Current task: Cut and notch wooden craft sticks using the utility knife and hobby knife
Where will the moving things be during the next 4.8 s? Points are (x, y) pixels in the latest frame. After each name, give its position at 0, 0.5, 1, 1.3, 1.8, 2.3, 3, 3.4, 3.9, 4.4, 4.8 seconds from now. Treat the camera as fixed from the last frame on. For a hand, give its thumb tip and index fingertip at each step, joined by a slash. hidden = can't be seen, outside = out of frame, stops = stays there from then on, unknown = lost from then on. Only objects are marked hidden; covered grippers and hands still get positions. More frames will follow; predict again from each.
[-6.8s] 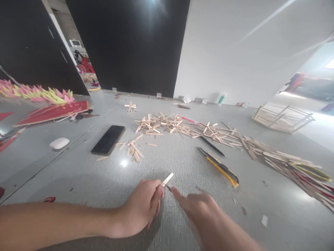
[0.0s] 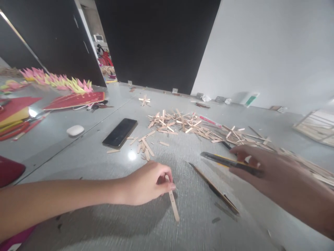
wooden craft stick: (173, 201) (173, 202) (177, 204) (182, 203) (183, 207) (183, 209) (184, 210) (186, 211) (186, 210) (184, 209) (183, 207)
yellow and black utility knife: (232, 164) (243, 159) (268, 196) (238, 226) (235, 224) (232, 225) (231, 226) (233, 227) (233, 228) (224, 233) (226, 234)
left hand: (176, 186)/(170, 191) (176, 187)/(170, 186) (175, 191)/(172, 192) (178, 197)/(177, 199) (178, 194)/(177, 199) (179, 186)/(186, 178) (178, 188)/(186, 177) (166, 217)/(179, 195) (165, 211)/(177, 193) (165, 215)/(176, 194) (166, 213)/(177, 193)
right hand: (231, 163)/(232, 155) (226, 162)/(229, 145) (211, 185)/(212, 182) (188, 206)/(191, 216) (189, 203)/(189, 209) (191, 203)/(184, 207) (190, 206)/(186, 209) (192, 203)/(188, 208) (192, 204)/(187, 208) (183, 203)/(187, 212) (185, 200)/(197, 220)

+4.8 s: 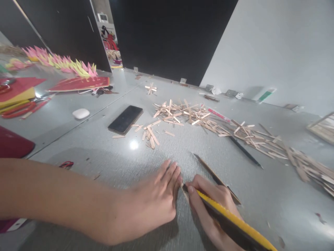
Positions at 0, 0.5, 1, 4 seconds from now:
yellow and black utility knife: (230, 221) (239, 224) (236, 218) hidden
left hand: (169, 198)/(180, 181) (164, 199)/(180, 181) (169, 196)/(181, 181) (185, 205)/(185, 190)

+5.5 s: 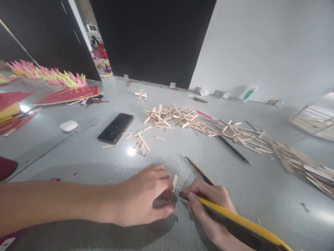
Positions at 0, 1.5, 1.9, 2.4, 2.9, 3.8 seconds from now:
wooden craft stick: (173, 190) (172, 204) (172, 202) (172, 203) (172, 203) (178, 203)
yellow and black utility knife: (235, 224) (233, 223) (229, 219) (230, 218) (226, 224) (235, 223)
left hand: (174, 212)/(168, 202) (173, 236)/(192, 192) (172, 236)/(190, 193) (173, 234)/(189, 193) (175, 233)/(185, 192) (171, 193)/(168, 195)
right hand: (188, 192)/(191, 209) (179, 198)/(185, 211) (178, 194)/(187, 211) (180, 195)/(186, 212) (177, 195)/(187, 212) (186, 190)/(191, 205)

